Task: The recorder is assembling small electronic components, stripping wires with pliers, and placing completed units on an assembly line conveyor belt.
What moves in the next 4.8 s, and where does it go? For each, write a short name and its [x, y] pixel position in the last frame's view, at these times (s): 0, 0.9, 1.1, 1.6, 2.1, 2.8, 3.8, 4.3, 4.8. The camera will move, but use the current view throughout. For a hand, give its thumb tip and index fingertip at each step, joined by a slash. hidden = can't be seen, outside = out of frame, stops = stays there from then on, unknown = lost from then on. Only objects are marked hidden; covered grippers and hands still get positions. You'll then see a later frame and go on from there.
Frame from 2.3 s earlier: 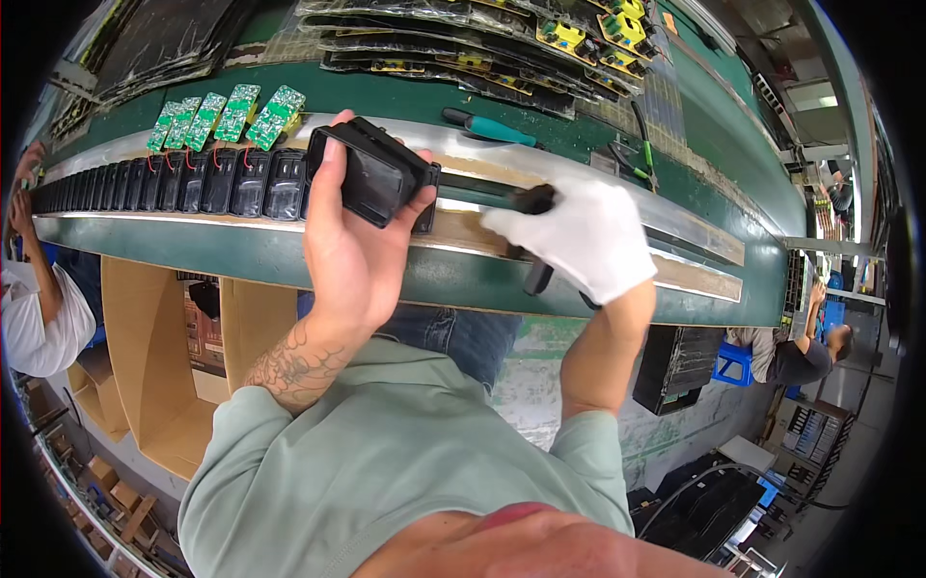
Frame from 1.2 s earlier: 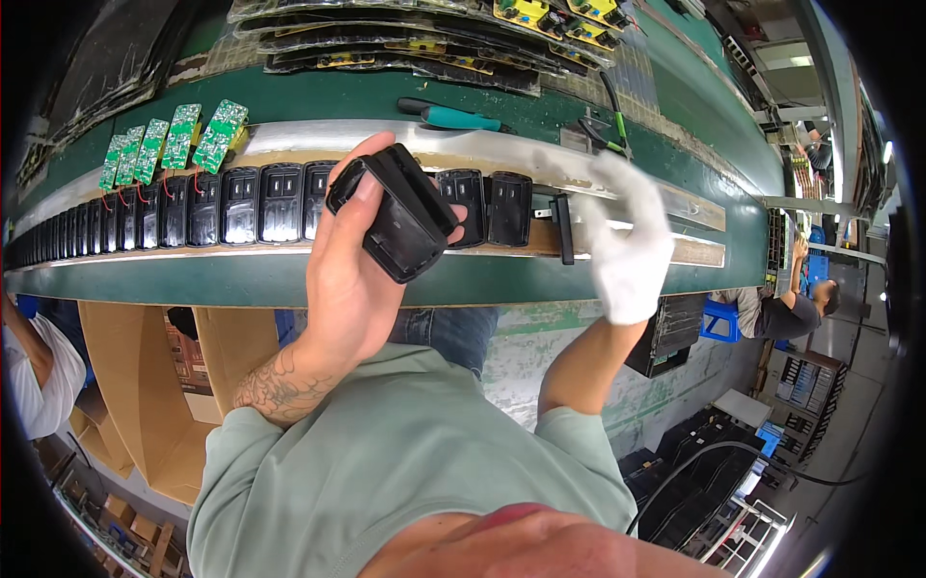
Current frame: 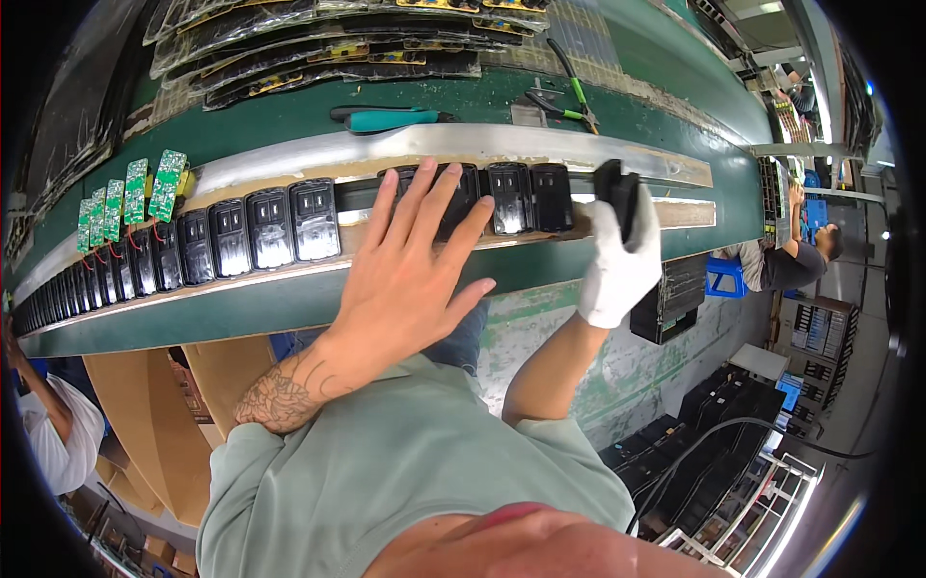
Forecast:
teal-handled pliers: [391, 118] [391, 118] [391, 118] [391, 118] [391, 118] [488, 166] [524, 330] [563, 280] [482, 321]
circuit board with yellow transformer: hidden hidden hidden hidden hidden outside outside [464, 286] [383, 231]
black plastic case: [405, 202] [421, 201] [426, 201] [443, 190] hidden hidden [415, 205] stops
black plastic case: [457, 199] [464, 200] [471, 200] [489, 192] hidden hidden [460, 201] stops
black plastic case: [609, 192] [577, 194] [584, 196] [591, 191] [589, 188] hidden [575, 196] stops
black plastic case: [627, 207] [606, 197] [612, 199] [607, 180] [610, 185] [603, 196] stops
left hand: [477, 276]/[489, 206] [479, 282]/[503, 214] [480, 282]/[500, 216] [483, 273]/[500, 209] [463, 249]/[463, 183] [455, 221]/[465, 193] outside [449, 320]/[465, 242] [367, 266]/[400, 189]
right hand: [594, 206]/[635, 185] [586, 203]/[601, 181] [583, 204]/[590, 178] [588, 198]/[592, 176] [607, 198]/[621, 167] [473, 222]/[499, 126] [510, 357]/[507, 337] [663, 324]/[642, 202] [463, 335]/[481, 325]

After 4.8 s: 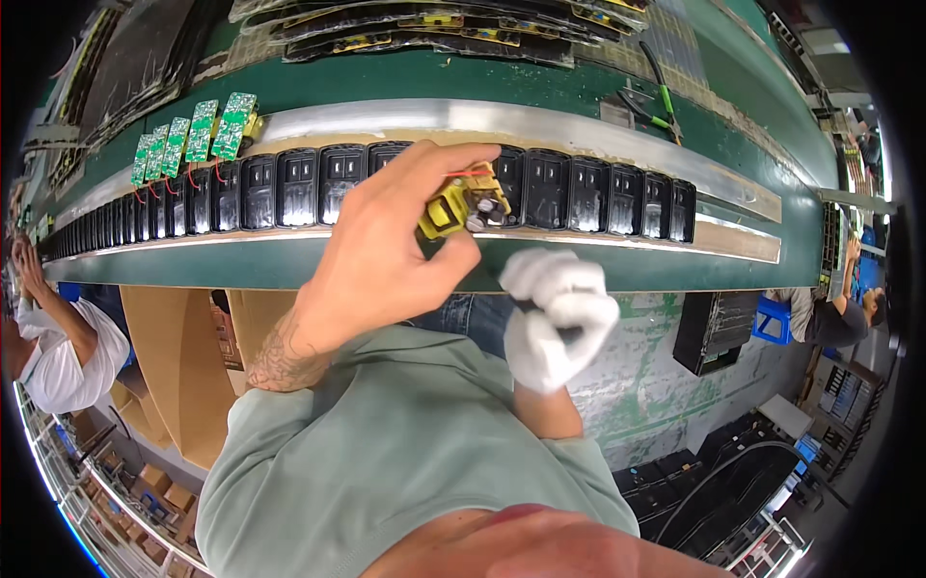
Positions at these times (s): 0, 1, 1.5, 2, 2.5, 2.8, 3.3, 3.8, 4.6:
teal-handled pliers: [547, 315] [583, 298] [601, 299] [596, 320] hidden hidden hidden hidden [578, 156]
circuit board with yellow transformer: [464, 204] [480, 267] [485, 283] [429, 216] [446, 179] [455, 161] hidden hidden hidden
left hand: [438, 239]/[485, 165] [451, 288]/[515, 156] [480, 299]/[523, 244] [450, 227]/[459, 217] [444, 169]/[462, 157] [444, 171]/[461, 161] [446, 166]/[450, 161] [443, 166]/[456, 156] [460, 159]/[464, 147]
right hand: [526, 326]/[548, 319] [533, 294]/[545, 278] [535, 286]/[551, 266] [526, 289]/[541, 265] [488, 279]/[488, 248] [488, 275]/[487, 247] [494, 276]/[491, 248] [493, 274]/[491, 247] [707, 156]/[655, 99]

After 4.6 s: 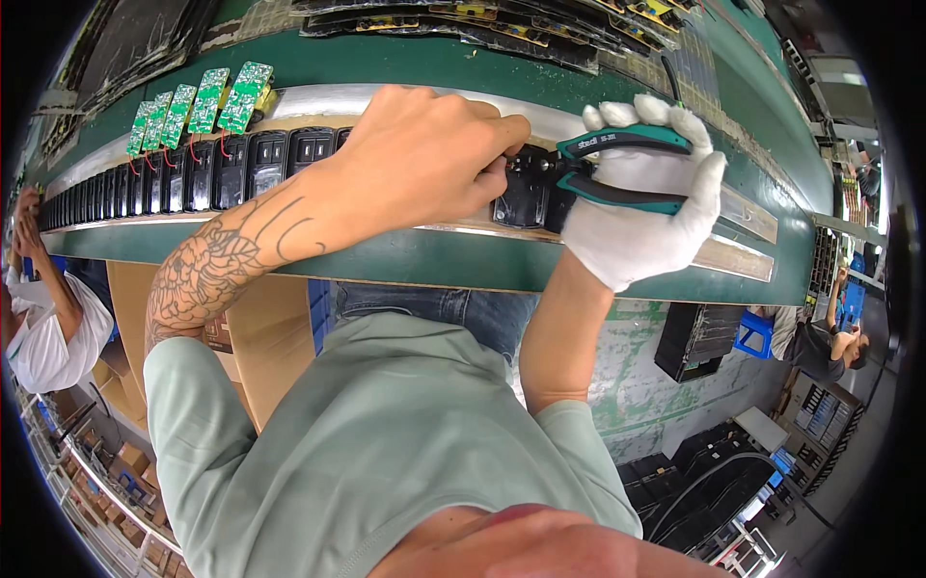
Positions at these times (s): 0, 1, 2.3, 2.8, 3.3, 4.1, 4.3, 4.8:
teal-handled pliers: [608, 168] [611, 176] [552, 278] [558, 278] [558, 277] [560, 279] [559, 279] hidden
left hand: [484, 155]/[488, 144] [481, 153]/[489, 146] [495, 161]/[491, 162] [492, 159]/[484, 158] [492, 158]/[486, 152] [489, 165]/[483, 165] [488, 164]/[483, 163] [487, 152]/[500, 137]
right hand: [726, 182]/[687, 124] [728, 187]/[703, 155] [509, 266]/[508, 242] [514, 263]/[508, 242] [517, 264]/[507, 240] [512, 263]/[508, 243] [512, 264]/[508, 242] [503, 320]/[482, 300]

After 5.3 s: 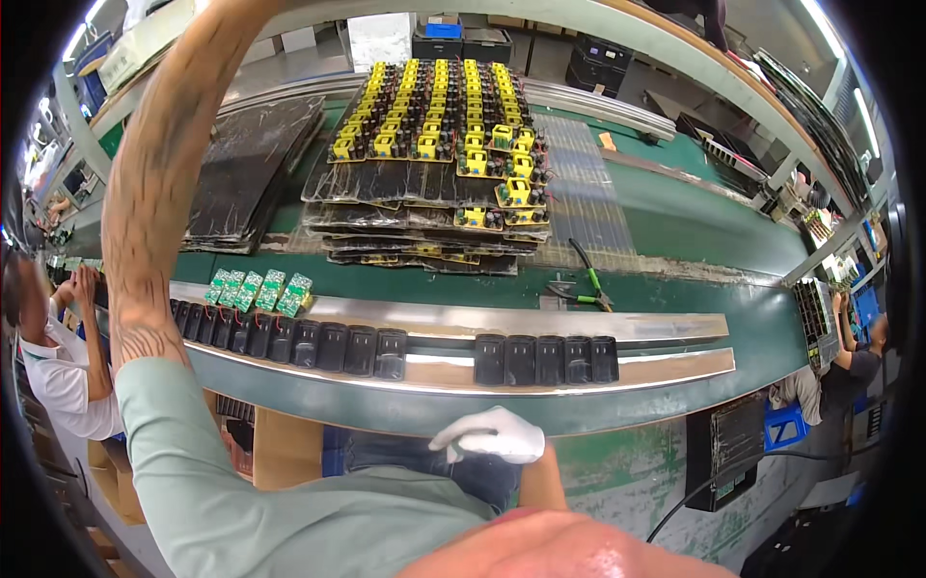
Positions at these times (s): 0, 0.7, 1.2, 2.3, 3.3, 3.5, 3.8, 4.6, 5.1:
teal-handled pliers: hidden hidden hidden [581, 402] [516, 416] [549, 411] [486, 445] stops
circuit board with yellow transformer: [518, 195] [518, 195] [518, 195] [475, 312] [459, 410] [429, 382] [437, 354] [436, 351] hidden
black plastic case: [489, 360] [489, 360] [489, 360] [489, 360] [489, 360] [489, 360] [468, 356] stops
right hand: [459, 443]/[438, 446] [467, 451]/[446, 450] [526, 460]/[501, 450] [564, 408]/[583, 379] [487, 417]/[489, 417] [500, 414]/[498, 411] [467, 439]/[465, 433] stops

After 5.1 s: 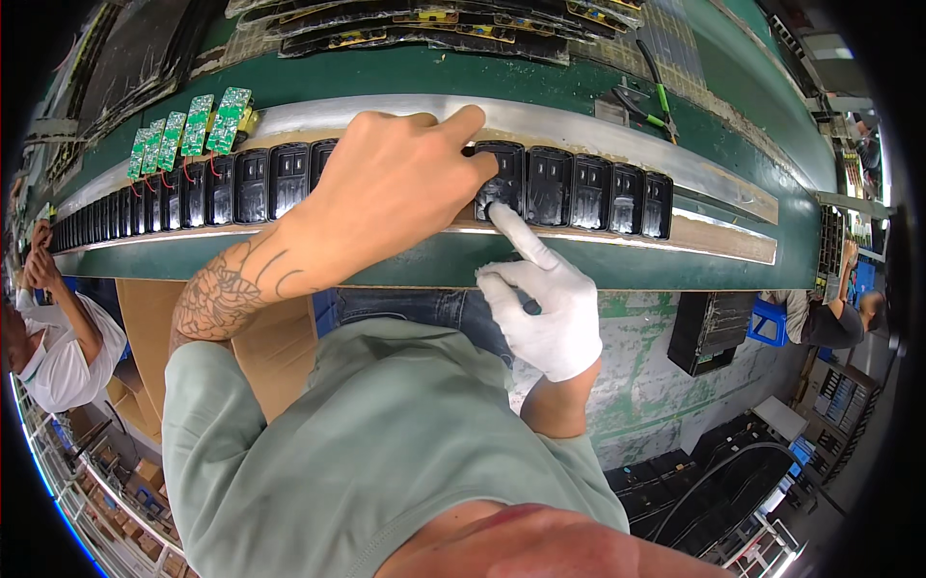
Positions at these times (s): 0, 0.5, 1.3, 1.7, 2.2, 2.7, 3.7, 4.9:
teal-handled pliers: [527, 302] [642, 235] [579, 158] [582, 151] [571, 286] [571, 283] [595, 170] [538, 272]
circuit board with yellow transformer: hidden hidden hidden hidden [459, 169] [478, 161] hidden [526, 95]
left hand: [453, 164]/[460, 160] [462, 160]/[464, 157] [466, 166]/[471, 157] [456, 167]/[470, 147] [476, 183]/[470, 182] [479, 163]/[471, 163] [478, 163]/[472, 165] [514, 112]/[522, 57]
right hand: [496, 286]/[492, 279] [728, 233]/[701, 156] [685, 139]/[645, 126] [694, 131]/[655, 111] [537, 267]/[516, 248] [527, 269]/[510, 249] [697, 160]/[657, 140] [504, 261]/[498, 220]

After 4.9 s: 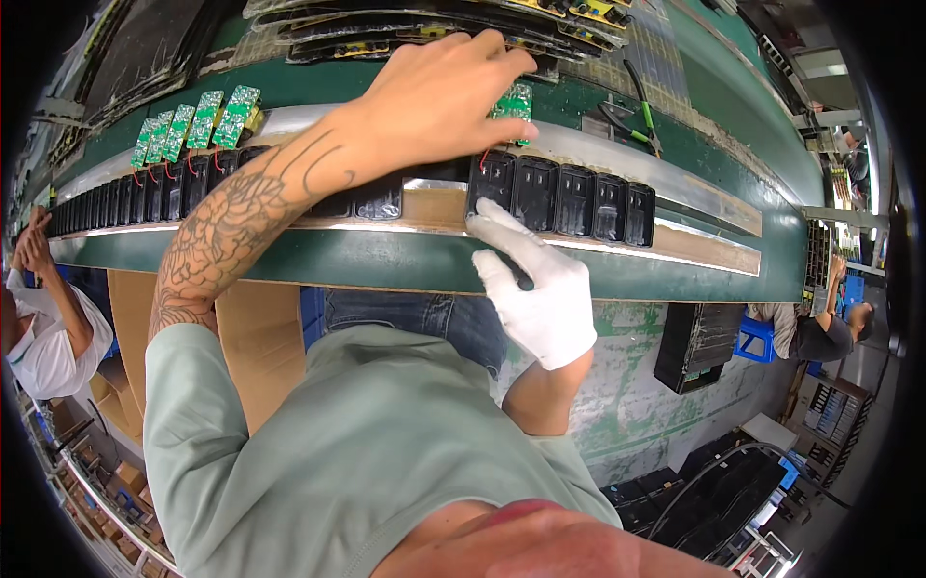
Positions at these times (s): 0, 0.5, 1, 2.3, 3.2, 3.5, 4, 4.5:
teal-handled pliers: [521, 277] hidden hidden [491, 305] [500, 300] [512, 305] [505, 302] hidden
circuit board with yellow transformer: [512, 110] [498, 117] [554, 123] stops
black plastic case: [492, 184] [468, 191] [442, 188] [542, 193] stops
black plastic case: hidden hidden hidden [431, 192] [449, 183] stops
black plastic case: [289, 177] [289, 177] [289, 177] [384, 201] [399, 181] stops
black plastic case: [254, 185] [254, 185] [254, 185] [254, 185] [273, 203] [258, 185] [360, 184] [396, 181]
left hand: [501, 126]/[510, 75] [474, 153]/[507, 94] [433, 203]/[473, 141] [413, 223]/[441, 138] [253, 219]/[282, 151] [244, 214]/[258, 137] [356, 228]/[355, 191] [589, 2]/outside
right hand: [488, 267]/[483, 227] [498, 321]/[469, 295] [486, 305]/[457, 289] [494, 310]/[466, 293] [504, 319]/[472, 300] [502, 328]/[473, 306] [503, 322]/[471, 302] [505, 312]/[472, 295]

